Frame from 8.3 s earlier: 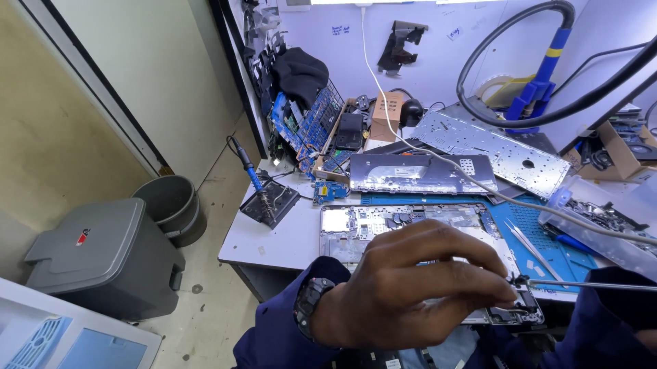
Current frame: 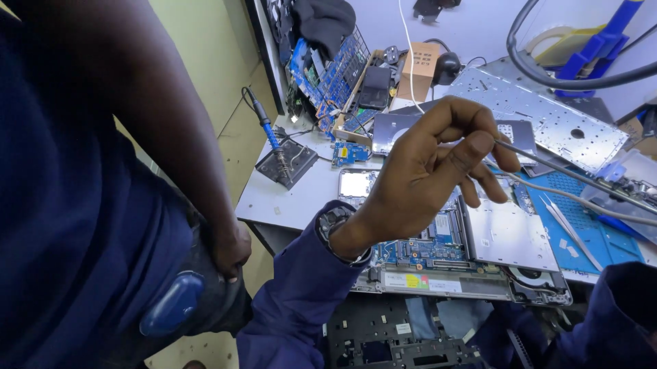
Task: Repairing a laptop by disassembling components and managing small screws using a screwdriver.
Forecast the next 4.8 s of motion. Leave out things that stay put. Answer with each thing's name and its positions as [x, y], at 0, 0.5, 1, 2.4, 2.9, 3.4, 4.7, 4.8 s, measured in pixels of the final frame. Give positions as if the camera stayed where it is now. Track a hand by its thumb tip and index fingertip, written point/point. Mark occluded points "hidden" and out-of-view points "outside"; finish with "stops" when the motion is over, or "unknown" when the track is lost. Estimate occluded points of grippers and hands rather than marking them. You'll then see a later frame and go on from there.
red-handled screwdriver: [580, 178] [582, 179] [534, 269] [393, 109] [390, 112] [390, 111] [406, 99] [402, 99]
left hand: [486, 142]/[493, 136] [483, 145]/[490, 137] [420, 93]/[421, 75] [385, 172]/[379, 168] [384, 173]/[379, 169] [381, 173]/[377, 168] [401, 112]/[407, 116] [400, 111]/[405, 119]

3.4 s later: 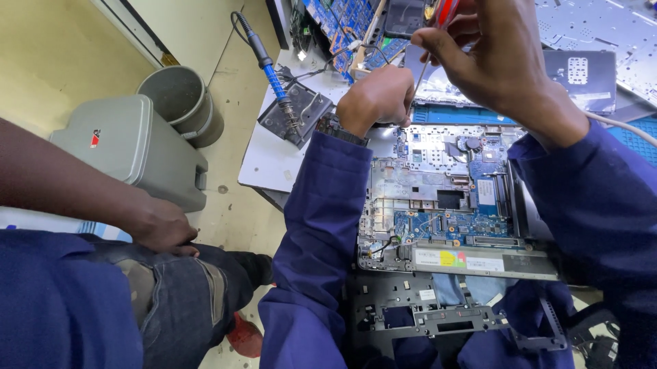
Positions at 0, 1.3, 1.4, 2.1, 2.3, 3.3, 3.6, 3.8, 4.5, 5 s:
red-handled screwdriver: [431, 46] [460, 28] [453, 27] [449, 31] [530, 99] hidden hidden outside hidden hidden
left hand: [405, 127]/[401, 121] [446, 47]/[454, 53] [445, 46]/[451, 57] [438, 70]/[453, 61] [466, 107]/[497, 50] [527, 157]/[534, 150] [507, 174]/[536, 114] [518, 183]/[562, 133] [519, 180]/[526, 173] [455, 138]/[471, 121]
right hand: [412, 37]/[437, 18] outside outside [472, 33]/outside [539, 109]/[514, 79] unknown

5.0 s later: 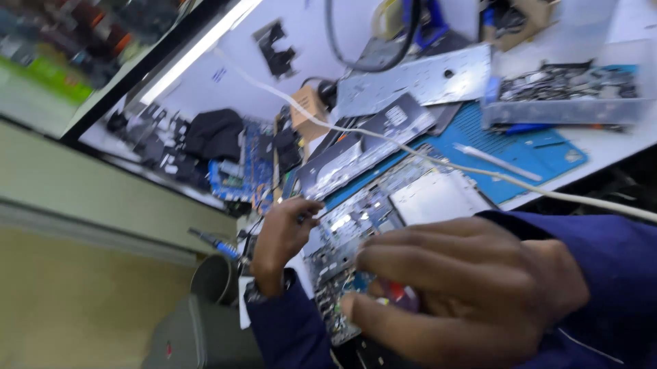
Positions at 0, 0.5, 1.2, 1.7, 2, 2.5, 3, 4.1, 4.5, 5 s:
red-handled screwdriver: [390, 292] [359, 260] [369, 266] [364, 267] [375, 261] [382, 214] hidden hidden hidden hidden
left hand: [322, 222]/[325, 206] [305, 224]/[313, 226] [316, 220]/[315, 226] stops
right hand: [391, 334]/[359, 308] [381, 313]/[341, 292] [362, 278]/[334, 279] [347, 273]/[326, 269] [394, 245]/[361, 238] [411, 253]/[360, 238] [413, 253]/[359, 235] [399, 257]/[351, 239] [408, 251]/[356, 238] [408, 257]/[351, 239]

